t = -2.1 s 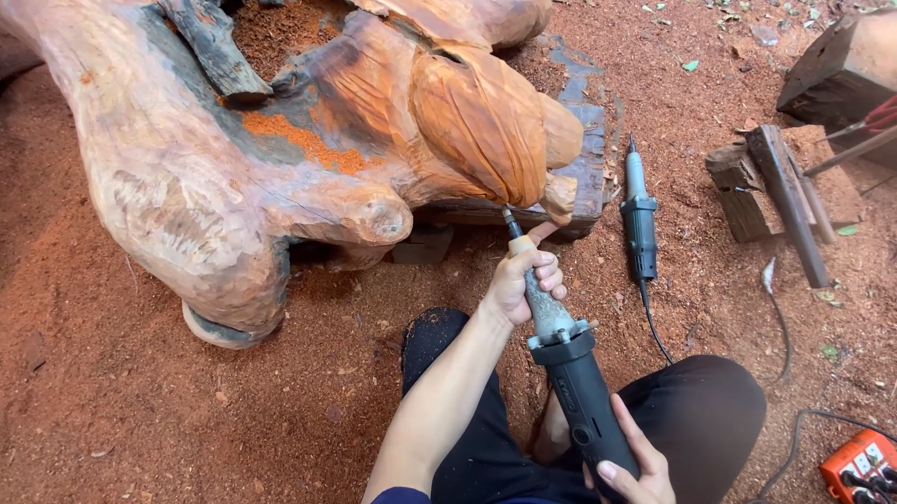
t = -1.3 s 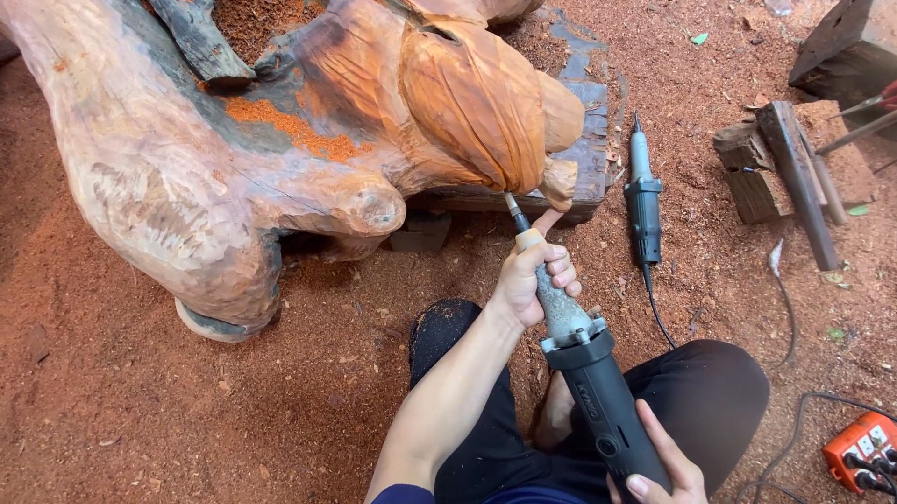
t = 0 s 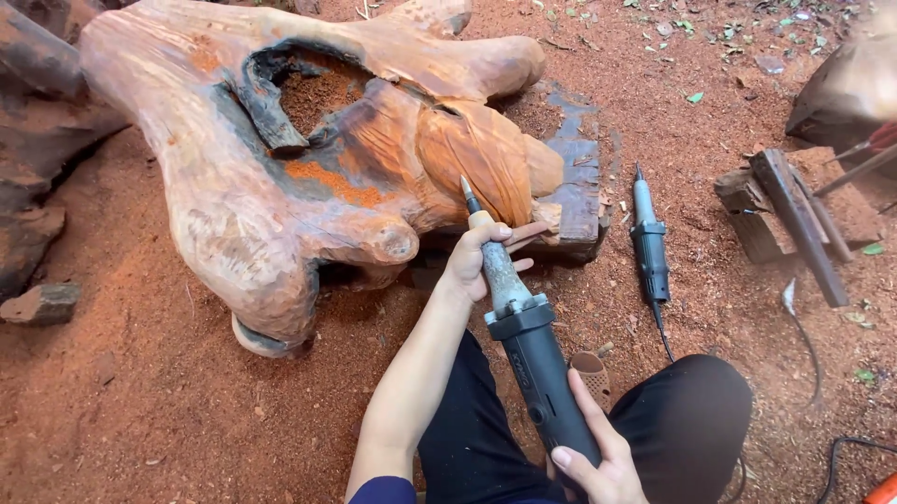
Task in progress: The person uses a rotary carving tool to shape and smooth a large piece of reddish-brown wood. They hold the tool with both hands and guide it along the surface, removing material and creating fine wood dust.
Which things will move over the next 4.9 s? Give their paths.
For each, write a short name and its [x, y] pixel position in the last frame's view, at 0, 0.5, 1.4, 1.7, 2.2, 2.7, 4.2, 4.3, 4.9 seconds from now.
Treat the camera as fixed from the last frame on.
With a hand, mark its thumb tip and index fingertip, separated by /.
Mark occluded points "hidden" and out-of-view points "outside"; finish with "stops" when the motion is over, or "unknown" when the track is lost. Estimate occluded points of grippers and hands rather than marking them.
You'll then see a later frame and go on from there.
large black and silver rotary carving tool: [521, 325] [535, 339] [552, 365] [555, 368] [560, 373] [557, 371] [560, 357] [564, 358] [610, 315]
left hand: [508, 236]/[501, 239] [523, 250]/[538, 240] [547, 273]/[549, 250] [548, 279]/[543, 280] [550, 281]/[544, 283] [546, 283]/[544, 284] [541, 271]/[536, 275] [544, 272]/[539, 276] [576, 211]/[584, 199]
right hand: [557, 448]/[576, 369] [566, 452]/[582, 387] [581, 475]/[599, 413] [582, 480]/[602, 421] [584, 486]/[610, 426] [583, 487]/[613, 426] [591, 475]/[616, 410] [596, 480]/[621, 413] [691, 464]/[696, 369]

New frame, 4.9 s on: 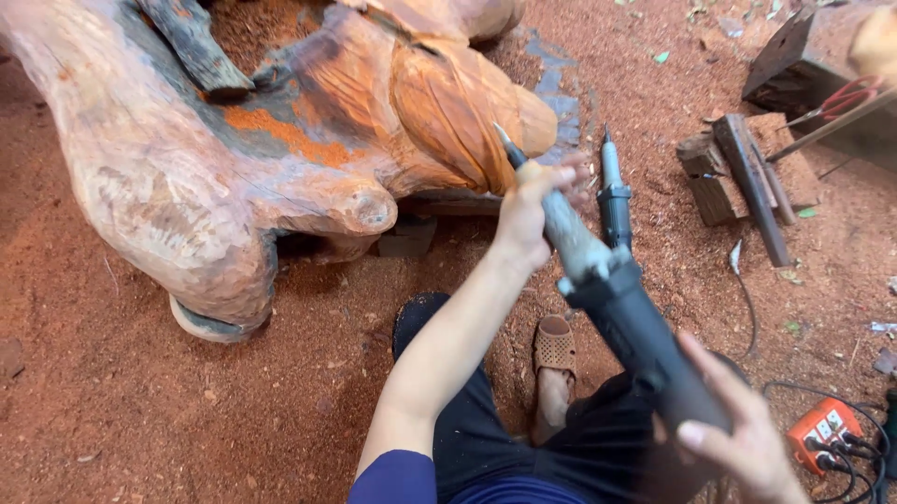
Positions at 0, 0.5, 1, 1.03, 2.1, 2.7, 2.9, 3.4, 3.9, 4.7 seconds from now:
large black and silver rotary carving tool: [605, 287] [601, 206] [601, 225] [601, 230] [585, 317] [584, 337] [581, 339] [572, 341] [563, 336] [579, 339]
left hand: [574, 176]/[580, 163] [540, 111]/[525, 122] [549, 128]/[547, 132] [551, 131]/[550, 134] [561, 217]/[567, 202] [561, 238]/[572, 212] [560, 242]/[573, 216] [546, 250]/[558, 240] [536, 235]/[551, 198] [546, 234]/[557, 192]
right hand: [685, 432]/[685, 337] [725, 337]/[700, 234] [709, 365]/[700, 267] [707, 370]/[698, 273] [633, 443]/[651, 370] [622, 461]/[646, 392] [622, 467]/[643, 396] [618, 473]/[637, 400] [595, 486]/[628, 403] [621, 500]/[657, 410]

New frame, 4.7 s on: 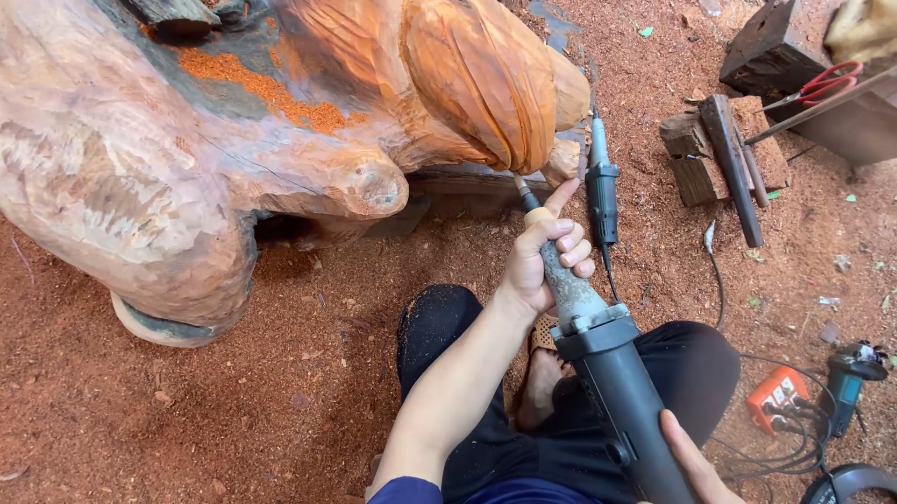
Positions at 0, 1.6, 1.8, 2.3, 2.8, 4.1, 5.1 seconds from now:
large black and silver rotary carving tool: [598, 340] [627, 345] [618, 320] [615, 292] [611, 327] [590, 319] [584, 310]
left hand: [569, 227]/[577, 179] [607, 219]/[586, 200] [600, 197]/[587, 208] [591, 170]/[580, 182] [591, 210]/[571, 181] [558, 229]/[566, 200] [561, 223]/[549, 228]
right hand: outside/[672, 408] [674, 484]/[696, 413] [671, 460]/[687, 380] [684, 441]/[691, 349] [666, 459]/[678, 383] [645, 438]/[651, 366] [629, 417]/[640, 356]

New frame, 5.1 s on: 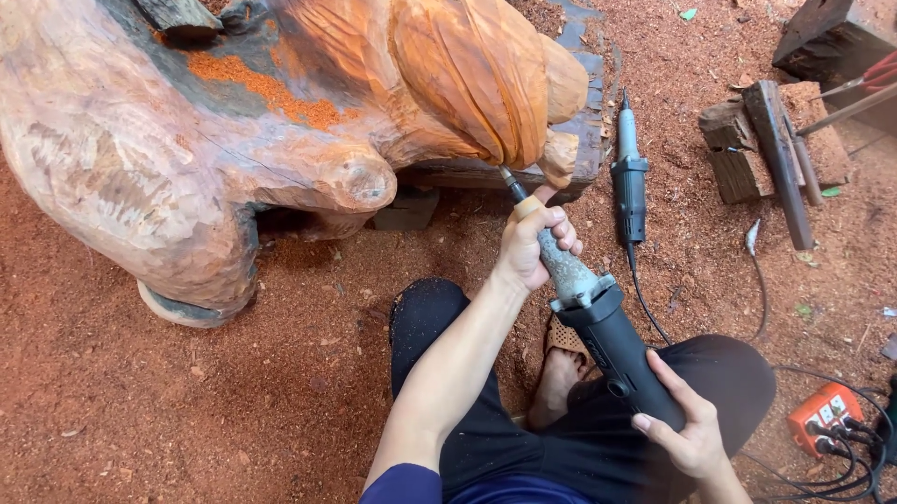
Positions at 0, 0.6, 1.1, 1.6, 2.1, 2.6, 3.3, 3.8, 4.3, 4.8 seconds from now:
large black and silver rotary carving tool: [590, 305] [610, 315] [624, 316] [606, 279] [626, 282] [641, 276] [719, 188] [722, 160] [734, 182] [735, 202]
left hand: [565, 214]/[552, 219] [583, 221]/[573, 213] [600, 223]/[573, 186] [566, 198]/[556, 214] [587, 205]/[580, 216] [603, 193]/[593, 204] [625, 95]/[600, 106] [607, 90]/[596, 97] [619, 114]/[598, 123] [623, 136]/[614, 138]
right hand: [637, 420]/[654, 357] [660, 426]/[674, 363] [674, 415]/[681, 341] [650, 352]/[653, 291] [675, 352]/[673, 293] [693, 347]/[683, 286] [876, 274]/[854, 199] outside/[882, 149] outside outside

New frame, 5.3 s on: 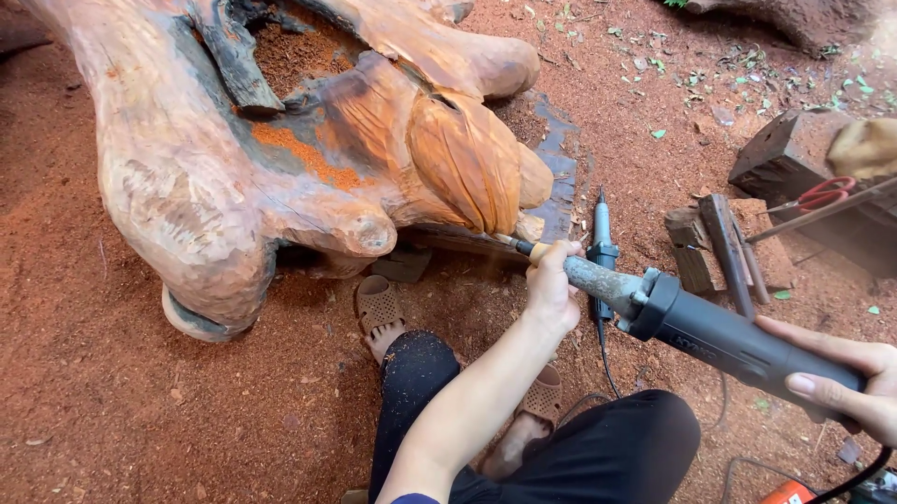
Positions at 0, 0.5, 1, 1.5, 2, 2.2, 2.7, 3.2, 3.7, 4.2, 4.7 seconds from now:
large black and silver rotary carving tool: [653, 307] [651, 313] [653, 307] [645, 257] [652, 280] [652, 287] [642, 297] [584, 375] [553, 388] [551, 372] [553, 379]
left hand: [576, 248]/[567, 252] [576, 254]/[569, 245] [581, 247]/[570, 235] [567, 196]/[560, 196] [571, 229]/[561, 230] [571, 238]/[561, 237] [579, 228]/[579, 217] [595, 277]/[592, 276] [564, 290]/[540, 260] [555, 277]/[537, 257] [554, 289]/[537, 252]
right hand: [789, 378]/[764, 318] [775, 381]/[750, 327] [772, 376]/[750, 322] [768, 333]/[750, 270] [785, 341]/[757, 281] [780, 346]/[753, 288] [744, 398]/[738, 329] [610, 488]/[627, 409] [571, 487]/[587, 414] [576, 471]/[591, 399] [574, 472]/[588, 402]

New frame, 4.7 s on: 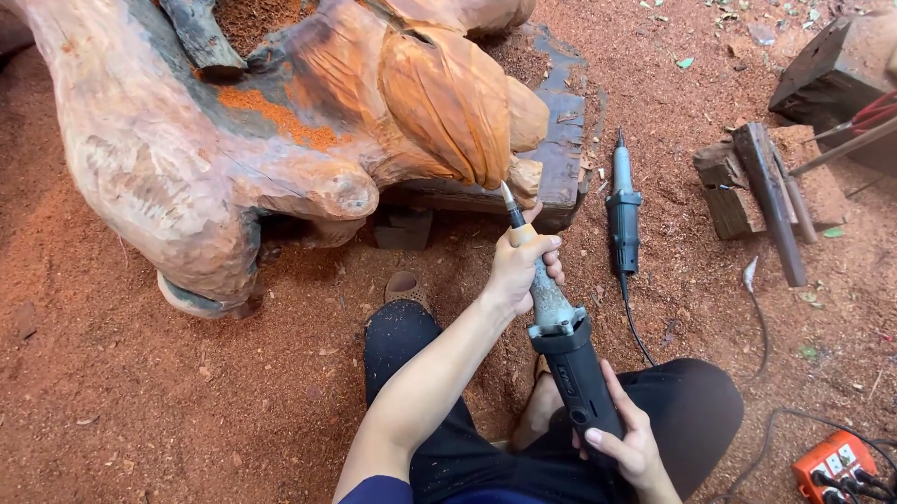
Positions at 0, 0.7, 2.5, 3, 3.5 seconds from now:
large black and silver rotary carving tool: [562, 337] [553, 379] [543, 370] [567, 392] [573, 383]
left hand: [557, 240]/[539, 202] [570, 298]/[581, 286] [542, 262]/[548, 250] [529, 281]/[544, 260] [579, 283]/[585, 278]
right hand: [589, 433]/[604, 360] [559, 479]/[545, 417] unknown

